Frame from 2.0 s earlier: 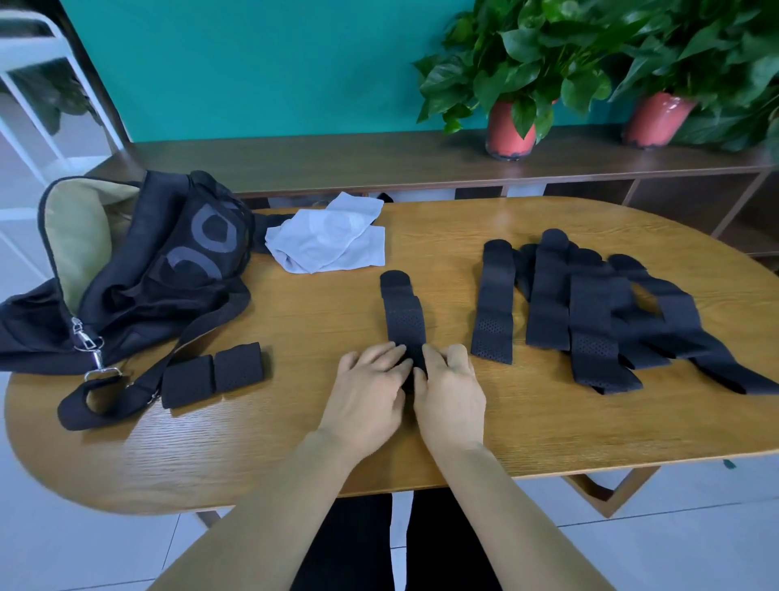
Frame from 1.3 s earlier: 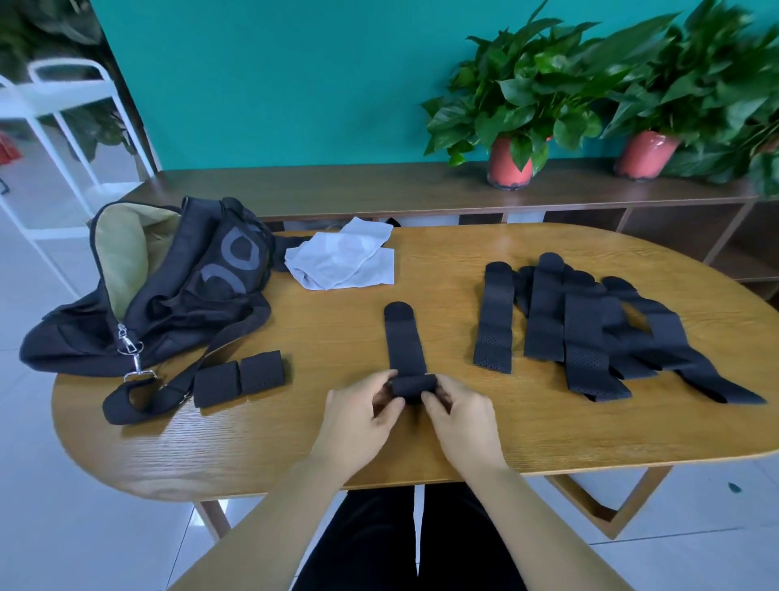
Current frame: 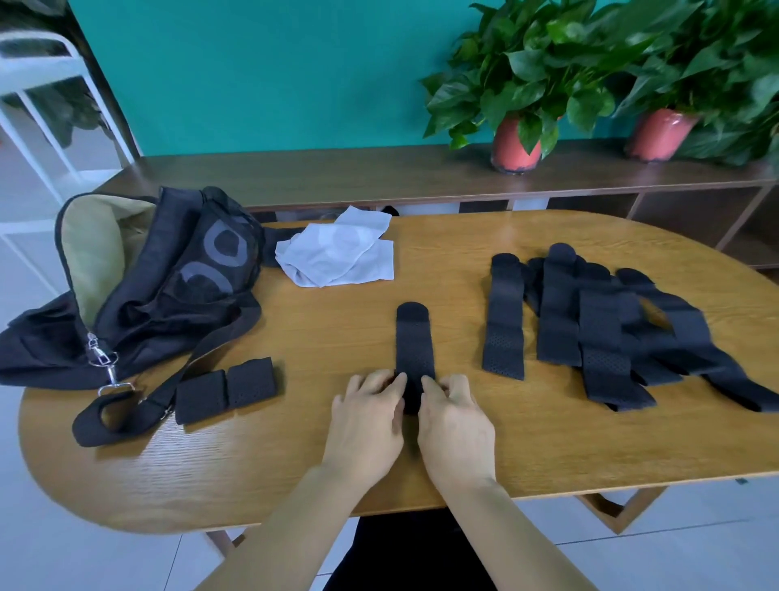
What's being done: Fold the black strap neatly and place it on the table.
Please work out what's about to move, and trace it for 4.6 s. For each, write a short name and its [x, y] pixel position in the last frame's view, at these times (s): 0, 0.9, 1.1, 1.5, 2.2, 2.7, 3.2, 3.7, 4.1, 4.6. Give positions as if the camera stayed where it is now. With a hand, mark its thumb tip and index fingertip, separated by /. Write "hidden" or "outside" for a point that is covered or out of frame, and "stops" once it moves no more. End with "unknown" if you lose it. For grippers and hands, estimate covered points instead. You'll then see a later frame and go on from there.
black elastic strap: [415, 358] [414, 362] [410, 355] [411, 353] [411, 354] [411, 361] [409, 362] [404, 364] [363, 376] [296, 359]
left hand: [397, 392]/[404, 358] [418, 387]/[412, 364] [402, 378]/[401, 356] [402, 373]/[390, 337] [400, 382]/[409, 349] [391, 364]/[399, 361] [392, 365]/[391, 332] [394, 373]/[399, 356] [340, 406]/[351, 369] [270, 400]/[288, 351]
right hand: [426, 410]/[423, 395] [438, 390]/[431, 364] [431, 370]/[430, 363] [427, 368]/[431, 356] [420, 393]/[413, 357] [432, 358]/[433, 345] [419, 371]/[424, 350] [420, 390]/[411, 379] [380, 422]/[372, 392] [314, 374]/[301, 345]

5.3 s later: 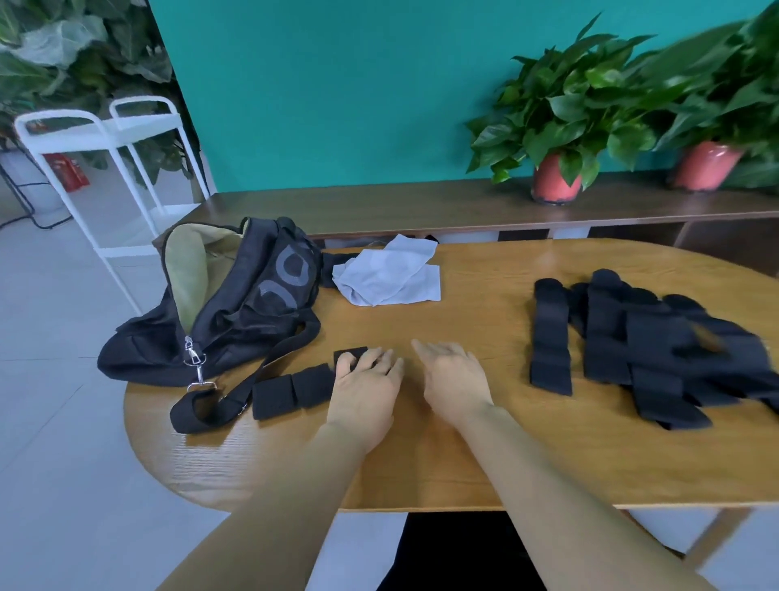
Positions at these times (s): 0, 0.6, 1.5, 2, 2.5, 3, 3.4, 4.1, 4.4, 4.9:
black elastic strap: [550, 336] [549, 337] [502, 373] [488, 376] [484, 377] [471, 383] [478, 378] [476, 366] stops
black elastic strap: [605, 328] [605, 328] [577, 324] [597, 331] [598, 339] stops
black elastic strap: [578, 310] [578, 310] [532, 320] [546, 310] [565, 328] stops
left hand: [376, 387]/[402, 344] [524, 399]/[559, 365] [505, 402]/[520, 370] [492, 402]/[505, 372] [494, 438]/[491, 425] [487, 442]/[480, 429] [468, 458]/[474, 407] [468, 395]/[465, 369] [471, 394]/[461, 389] [482, 408]/[482, 381]
right hand: [434, 367]/[416, 331] [609, 376]/[587, 351] [535, 341]/[532, 315] [539, 332]/[544, 310] [492, 379]/[485, 351] [470, 352]/[464, 332] [505, 389]/[485, 348] [496, 404]/[498, 374] [495, 399]/[500, 371] [493, 415]/[491, 408]

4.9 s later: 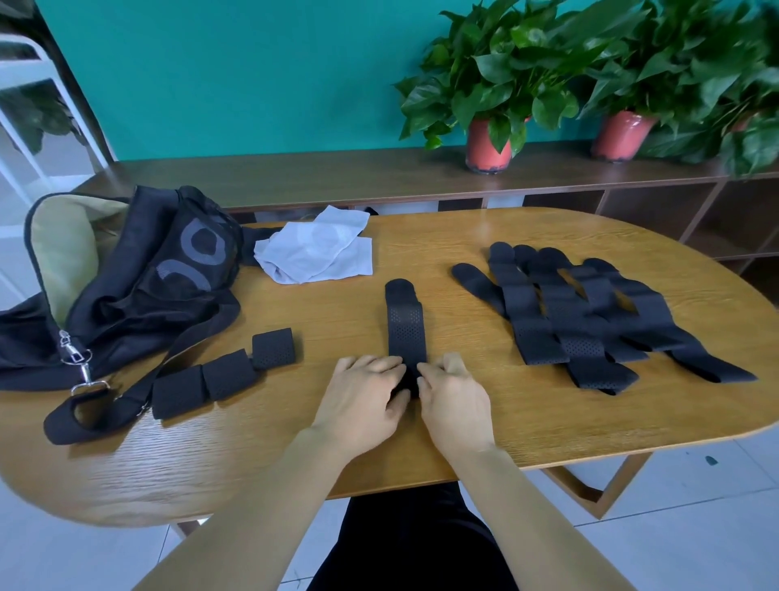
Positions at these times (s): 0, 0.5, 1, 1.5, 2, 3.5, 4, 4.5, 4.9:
black elastic strap: [405, 338] [408, 341] [406, 338] [406, 334] [406, 352] [403, 337] [405, 369] [399, 354] [401, 353]
left hand: [409, 383]/[410, 355] [394, 371]/[399, 347] [388, 359]/[388, 341] [390, 363]/[400, 334] [389, 394]/[400, 359] [386, 357]/[397, 334] [394, 390]/[405, 361] [387, 358]/[379, 370] [389, 347]/[384, 368]
right hand: [422, 389]/[420, 381] [426, 381]/[415, 367] [426, 356]/[429, 349] [427, 396]/[420, 380] [425, 407]/[417, 375] [424, 382]/[416, 364] [422, 392]/[413, 358] [420, 355]/[422, 350] [424, 356]/[422, 366]

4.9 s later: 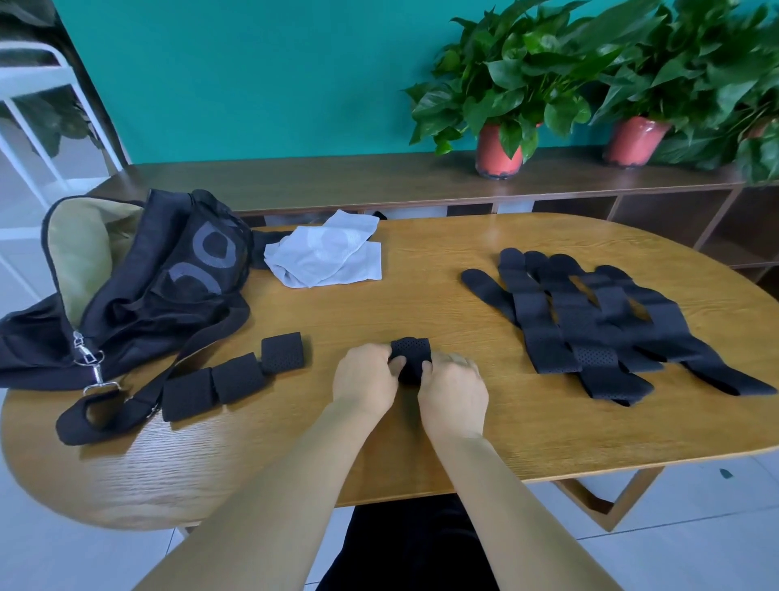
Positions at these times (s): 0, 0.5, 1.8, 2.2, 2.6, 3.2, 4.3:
black elastic strap: [410, 359] [409, 358] [240, 349] [185, 374] stops
black elastic strap: [532, 312] [532, 312] [532, 312] [532, 312] [532, 312] [532, 312] [507, 316]
left hand: [398, 353]/[393, 374] [399, 347]/[389, 367] [214, 388]/[231, 366] [156, 400]/[170, 369] [157, 398]/[170, 389] [338, 384]/[323, 339] [525, 383]/[527, 351]
right hand: [433, 363]/[432, 373] [435, 374]/[429, 355] [260, 382]/[248, 362] [208, 406]/[199, 397] [198, 391]/[190, 372] [364, 373]/[358, 346] [579, 368]/[582, 343]

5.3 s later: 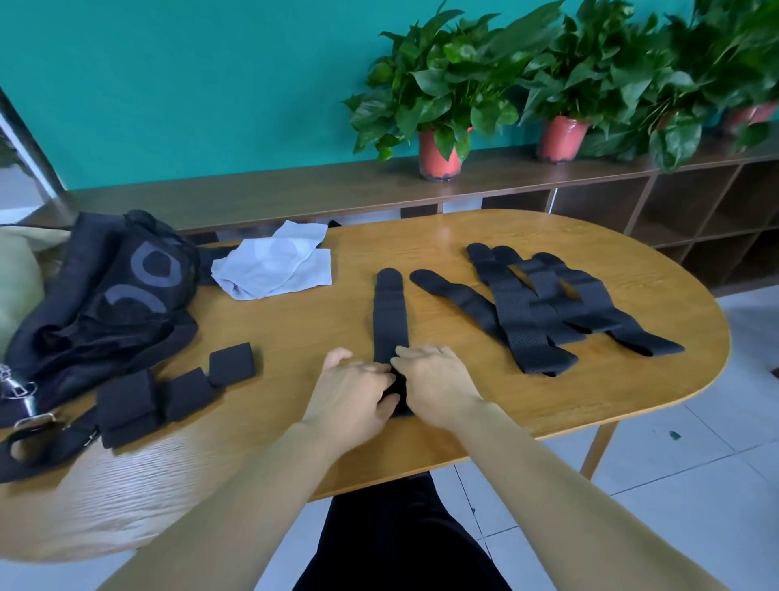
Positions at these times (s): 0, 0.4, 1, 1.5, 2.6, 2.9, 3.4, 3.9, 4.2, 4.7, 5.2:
black elastic strap: [391, 338] [370, 349] [361, 353] [359, 342] [362, 340] [360, 347] [357, 338] [358, 337] [357, 334] [356, 349] [354, 343]
left hand: [396, 390]/[395, 385] [366, 410]/[366, 401] [342, 436]/[359, 375] [357, 379]/[348, 336] [357, 390]/[359, 359] [350, 390]/[357, 373] [344, 361]/[340, 354] [339, 364]/[345, 339] [344, 376]/[352, 346] [343, 381]/[351, 360] [340, 356]/[332, 332]
right hand: [411, 374]/[397, 371] [383, 341]/[369, 330] [392, 341]/[362, 312] [378, 376]/[381, 335] [366, 394]/[375, 383] [377, 390]/[369, 375] [367, 372]/[379, 347] [374, 381]/[371, 374] [377, 374]/[375, 380] [375, 378]/[366, 354] [369, 373]/[372, 359]

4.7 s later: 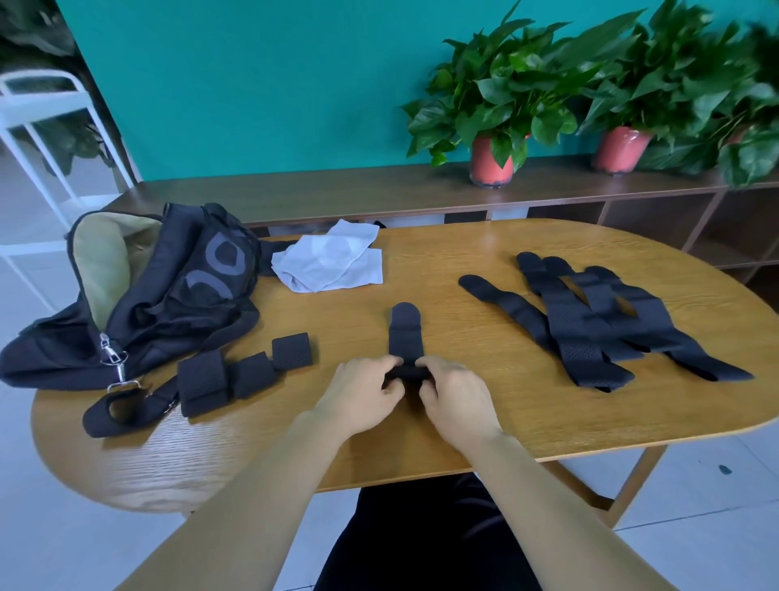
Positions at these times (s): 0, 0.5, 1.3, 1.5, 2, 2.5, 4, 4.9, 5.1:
black elastic strap: [407, 347] [403, 340] [405, 337] [402, 348] [397, 363] [393, 354] [241, 355] stops
left hand: [397, 376]/[404, 357] [394, 352]/[386, 329] [390, 363]/[396, 347] [384, 375]/[393, 346] [379, 373]/[378, 379] [381, 353]/[371, 367] [227, 395]/[234, 376] [344, 397]/[354, 381] [391, 391]/[399, 376]
right hand: [428, 376]/[419, 353] [418, 371]/[422, 358] [417, 377]/[418, 382] [410, 385]/[413, 372] [410, 367]/[416, 346] [408, 360]/[415, 348] [272, 386]/[258, 373] [410, 373]/[397, 354] [458, 376]/[447, 353]

